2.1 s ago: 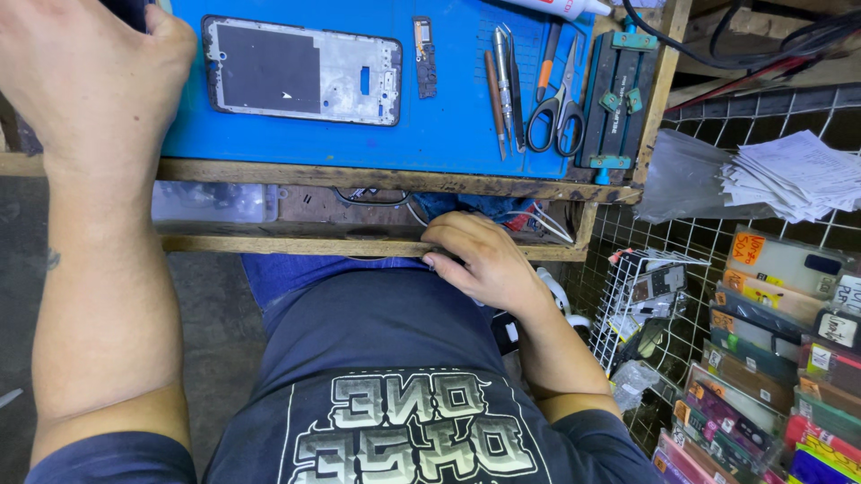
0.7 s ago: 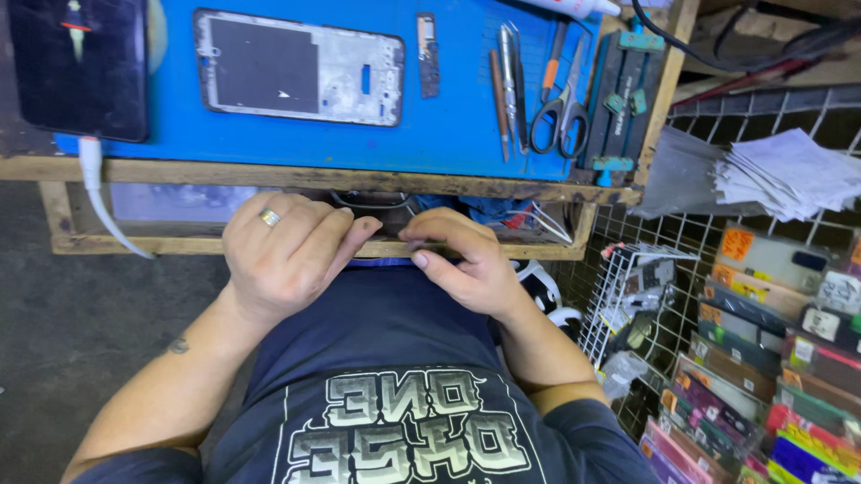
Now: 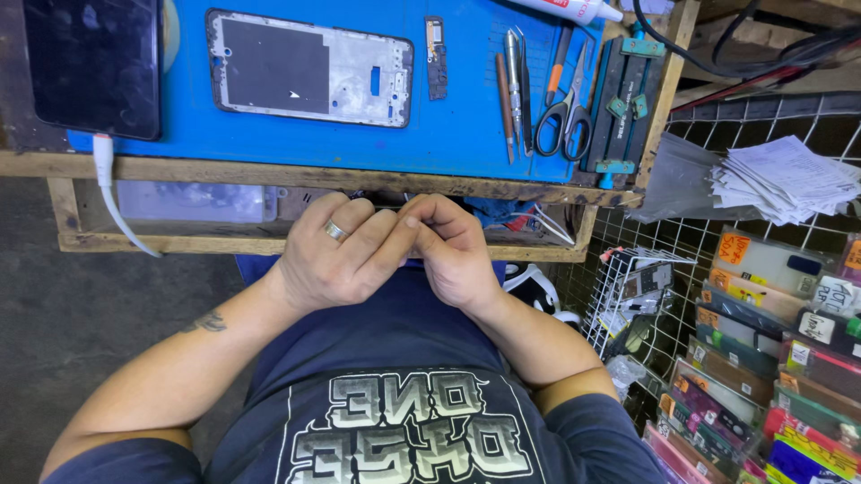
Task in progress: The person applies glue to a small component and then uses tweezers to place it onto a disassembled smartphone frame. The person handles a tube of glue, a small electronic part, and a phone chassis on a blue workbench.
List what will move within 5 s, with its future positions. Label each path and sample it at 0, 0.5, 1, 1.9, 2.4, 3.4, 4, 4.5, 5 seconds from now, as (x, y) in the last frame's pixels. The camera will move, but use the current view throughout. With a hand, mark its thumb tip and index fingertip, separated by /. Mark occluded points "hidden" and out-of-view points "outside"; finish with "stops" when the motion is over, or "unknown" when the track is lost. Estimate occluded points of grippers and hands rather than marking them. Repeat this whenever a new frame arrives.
left hand: (404, 237)/(409, 214) (410, 226)/(398, 205) (403, 230)/(405, 211) (404, 229)/(391, 208) (403, 231)/(404, 209) (402, 231)/(411, 207) (405, 241)/(416, 212) (389, 260)/(403, 237) (326, 177)/(308, 168)
right hand: (414, 226)/(407, 226) (423, 230)/(406, 210) (415, 217)/(407, 213) (414, 237)/(405, 214) (412, 240)/(411, 233) (418, 255)/(414, 236) (417, 255)/(419, 244) (447, 233)/(450, 237) (419, 248)/(414, 230)

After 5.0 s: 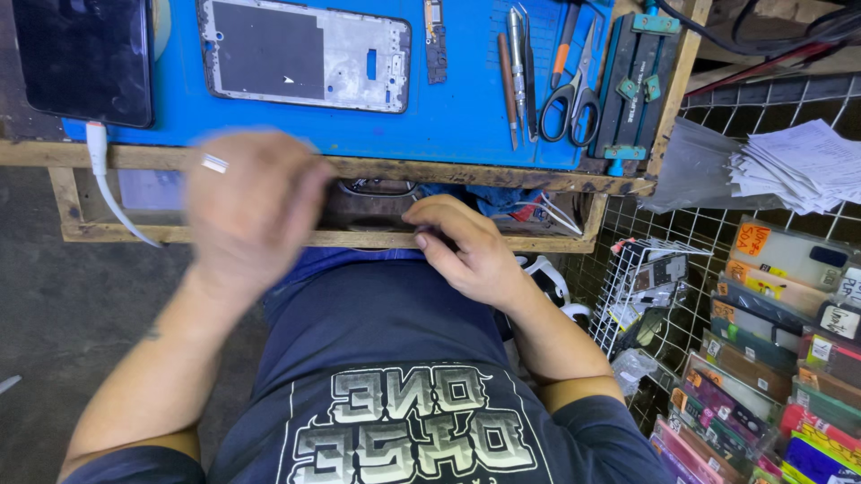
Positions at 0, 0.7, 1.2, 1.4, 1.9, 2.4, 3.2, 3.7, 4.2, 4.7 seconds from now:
left hand: (323, 166)/(304, 157) (121, 54)/(85, 20) (119, 54)/(57, 6) (145, 80)/(45, 18) (143, 83)/(23, 11) (156, 96)/(13, 11) (314, 172)/(290, 179) (408, 221)/(393, 208) (406, 222)/(417, 208) (404, 222)/(415, 204)
right hand: (421, 239)/(416, 220) (415, 238)/(412, 225) (414, 237)/(410, 224) (417, 235)/(414, 222) (415, 232)/(412, 219) (413, 232)/(412, 218) (426, 230)/(414, 220) (412, 231)/(404, 213) (420, 206)/(415, 208) (424, 211)/(418, 206)

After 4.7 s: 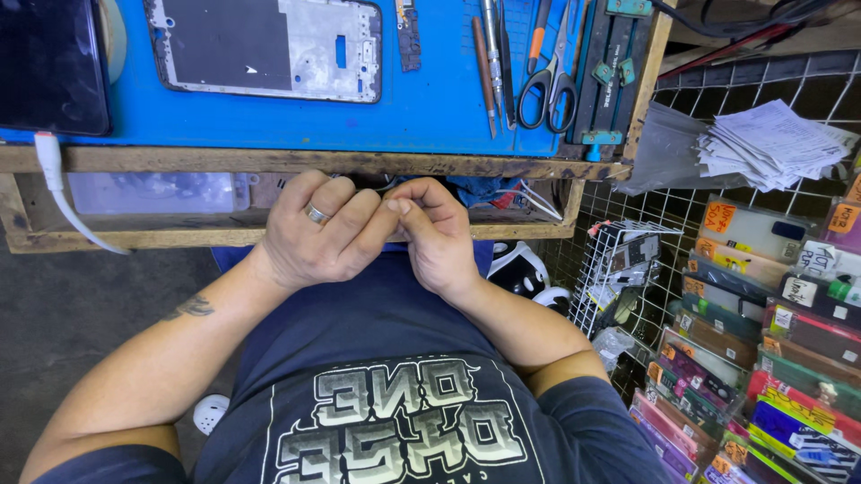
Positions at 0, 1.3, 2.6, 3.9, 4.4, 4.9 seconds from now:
left hand: (383, 216)/(394, 197) (387, 212)/(384, 196) (384, 208)/(384, 193) (382, 204)/(377, 191) (388, 199)/(375, 186) (384, 213)/(380, 198)

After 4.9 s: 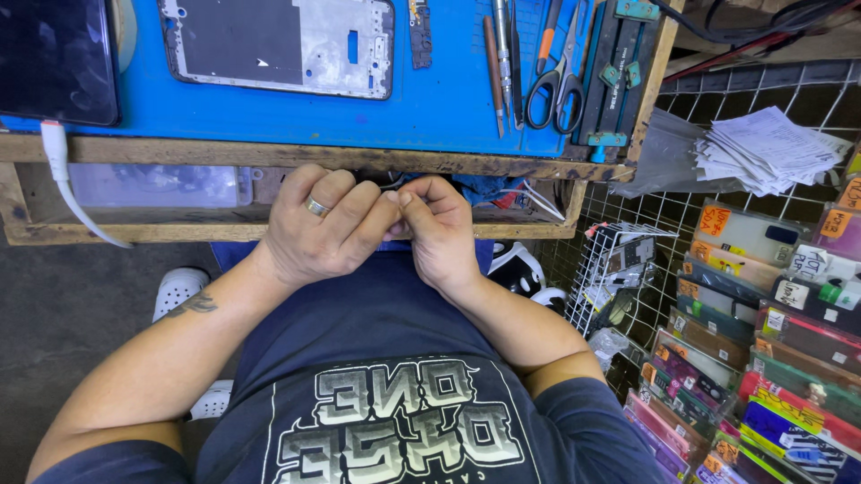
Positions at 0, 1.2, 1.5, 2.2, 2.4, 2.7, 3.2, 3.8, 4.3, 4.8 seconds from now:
left hand: (390, 210)/(387, 195) (387, 205)/(388, 190) (392, 201)/(382, 187) (394, 201)/(382, 187) (388, 201)/(387, 189) (398, 210)/(388, 195) (402, 267)/(384, 182) (400, 288)/(374, 171) (399, 269)/(377, 168) (391, 247)/(364, 137)
right hand: (406, 189)/(400, 194) (405, 193)/(399, 194) (412, 192)/(397, 198) (410, 203)/(396, 199) (406, 193)/(398, 195) (414, 187)/(399, 199) (409, 273)/(407, 263) (403, 292)/(407, 285) (407, 274)/(404, 263) (385, 247)/(397, 241)

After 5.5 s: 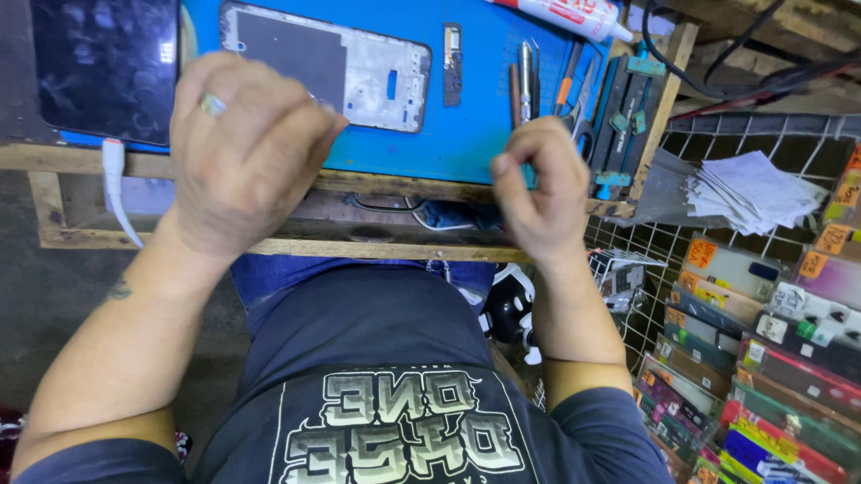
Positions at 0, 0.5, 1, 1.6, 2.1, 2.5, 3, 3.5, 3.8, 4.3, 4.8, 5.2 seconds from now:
silver and black phone chassis: (328, 69) (328, 69) (328, 73) (348, 77) (393, 90) (393, 90) (381, 86) (388, 86) (395, 94) (397, 104) stops
brown-handled craft knife: (514, 98) (514, 98) (514, 98) (514, 98) (514, 98) (514, 98) (556, 93) (555, 49) (538, 16) (487, 90) stops
silver metal precision knife: (525, 85) (525, 85) (515, 82) (540, 59) (528, 24) (540, 108) (565, 114) (503, 140) (483, 172) stops
left hand: (338, 131)/(329, 112) (326, 121)/(318, 109) (344, 128)/(310, 54) (373, 137)/(342, 16) (389, 47)/(381, 54) (406, 52)/(390, 54) (383, 110)/(364, 70) (374, 144)/(376, 67) (381, 145)/(373, 82) stops
right hand: (500, 154)/(513, 160) (549, 110)/(548, 91) (512, 114)/(528, 83) (512, 88)/(599, 30) (506, 38)/outside (521, 115)/(530, 92) (548, 112)/(561, 109) (543, 105)/(550, 83) (527, 54)/(539, 18) (460, 89)/(477, 76) (458, 100)/(472, 88) (454, 96)/(472, 86)

